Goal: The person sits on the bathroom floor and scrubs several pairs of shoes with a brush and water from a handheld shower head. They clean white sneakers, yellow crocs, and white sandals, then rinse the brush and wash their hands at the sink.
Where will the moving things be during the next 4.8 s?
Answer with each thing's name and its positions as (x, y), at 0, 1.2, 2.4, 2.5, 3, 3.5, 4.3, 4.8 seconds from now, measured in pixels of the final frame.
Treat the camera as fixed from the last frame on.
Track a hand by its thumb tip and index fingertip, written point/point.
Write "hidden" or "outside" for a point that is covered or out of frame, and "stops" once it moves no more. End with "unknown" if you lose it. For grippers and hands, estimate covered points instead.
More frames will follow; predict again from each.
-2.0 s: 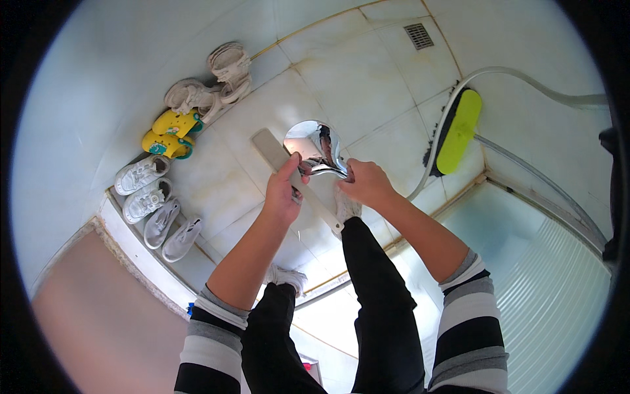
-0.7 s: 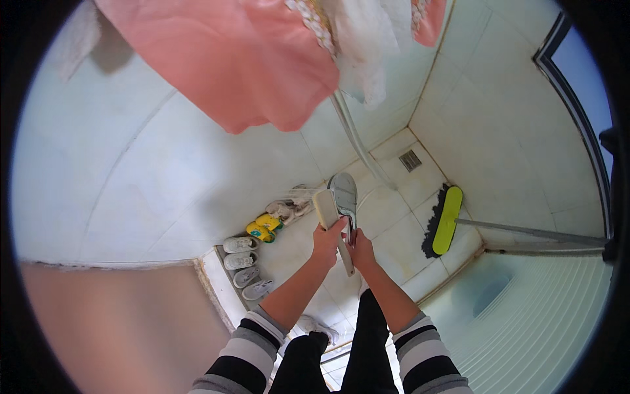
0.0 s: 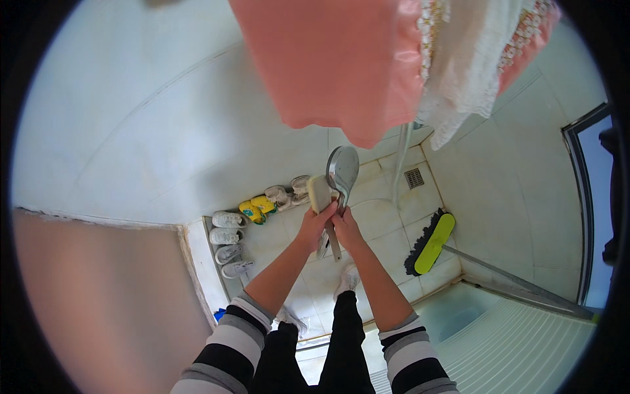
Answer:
chrome handheld shower head: (343, 175) (333, 154) (278, 170) (269, 173) (220, 210) (183, 238) (189, 237) (192, 233)
long-handled scrub brush with yellow bristles: (322, 207) (313, 179) (261, 205) (256, 209) (222, 252) (209, 280) (225, 303) (226, 302)
left hand: (334, 205)/(335, 202) (331, 178)/(324, 176) (271, 204)/(275, 197) (263, 205)/(267, 198) (224, 243)/(230, 251) (210, 275)/(214, 278) (225, 299)/(228, 300) (227, 299)/(229, 300)
right hand: (332, 213)/(333, 204) (419, 113)/(407, 103) (284, 247)/(281, 228) (280, 242)/(280, 224) (263, 248)/(265, 241) (215, 258)/(221, 254) (210, 251)/(214, 243) (216, 244)/(215, 232)

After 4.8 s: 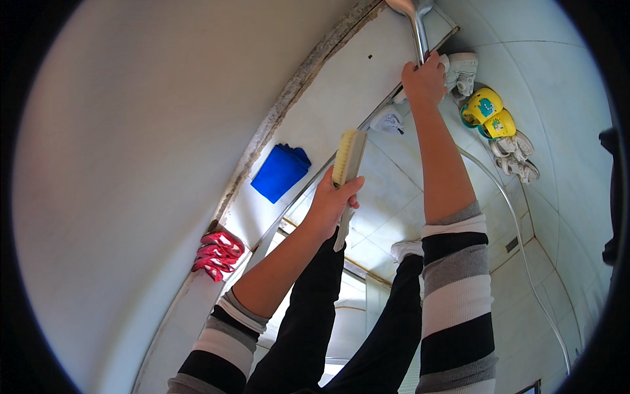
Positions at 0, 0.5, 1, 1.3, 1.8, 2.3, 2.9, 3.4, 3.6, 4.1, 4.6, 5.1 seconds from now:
chrome handheld shower head: (413, 12) (421, 20) (424, 25) (428, 43) (428, 43) (428, 43) (428, 43) (428, 43) (428, 43) (428, 43) hidden hidden
long-handled scrub brush with yellow bristles: (346, 173) (351, 173) (339, 176) (284, 175) (278, 176) (330, 240) (426, 380) outside outside outside outside outside
blue folded cloth: (281, 172) (281, 172) (281, 172) (281, 172) (291, 169) (370, 243) (441, 392) outside outside outside outside outside
left hand: (364, 180)/(353, 174) (367, 178)/(357, 171) (355, 183)/(343, 175) (291, 181)/(280, 174) (287, 181)/(275, 175) (346, 246)/(335, 228) (419, 376)/(424, 358) outside outside outside outside outside
right hand: (411, 65)/(431, 54) (416, 70)/(431, 56) (407, 74)/(424, 53) (316, 160)/(313, 140) (298, 164)/(302, 154) (377, 232)/(375, 224) (433, 384)/(446, 382) outside outside outside outside outside

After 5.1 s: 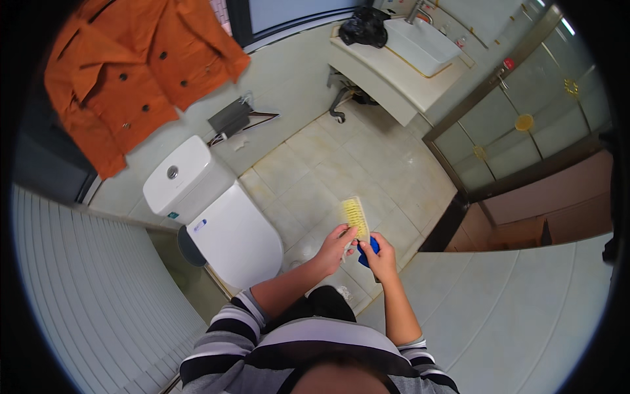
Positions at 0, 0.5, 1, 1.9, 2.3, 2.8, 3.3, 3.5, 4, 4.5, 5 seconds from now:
long-handled scrub brush with yellow bristles: (358, 229) (443, 173) (420, 104) (407, 66) stops
blue folded cloth: (369, 251) (438, 196) (424, 116) (425, 77) stops
small off-white rag: (346, 250) (422, 199) (425, 121) (410, 82) (434, 68) (426, 40) (426, 39) (425, 36) (423, 46) stops
left hand: (355, 228)/(356, 228) (433, 204)/(429, 202) (434, 120)/(431, 118) (410, 81)/(404, 76) (433, 64)/(421, 60) (423, 34)/(420, 36) (423, 35)/(418, 34) (423, 33)/(419, 32) (418, 39)/(416, 41) stops
right hand: (361, 244)/(365, 237) (438, 183)/(437, 185) (420, 110)/(420, 112) (426, 85)/(422, 84) (446, 64)/(442, 64) (429, 18)/(425, 17) (424, 9)/(421, 7) (423, 7)/(421, 6) (417, 40)/(415, 45) (417, 38)/(413, 46) (421, 38)/(419, 42)

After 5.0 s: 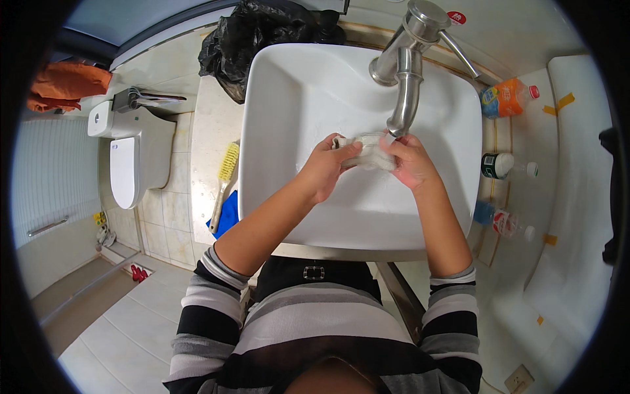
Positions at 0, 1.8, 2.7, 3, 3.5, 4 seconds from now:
small off-white rag: (366, 152) (368, 156) (367, 160) (368, 167) (369, 164) (370, 148)
left hand: (356, 138)/(356, 139) (370, 140)/(381, 135) (358, 127)/(367, 136) (361, 125)/(376, 137) (369, 133)/(377, 151) (361, 134)/(355, 139)
right hand: (380, 133)/(376, 135) (369, 114)/(371, 129) (358, 130)/(367, 136) (361, 119)/(364, 137) (383, 129)/(378, 127) (384, 139)/(380, 126)

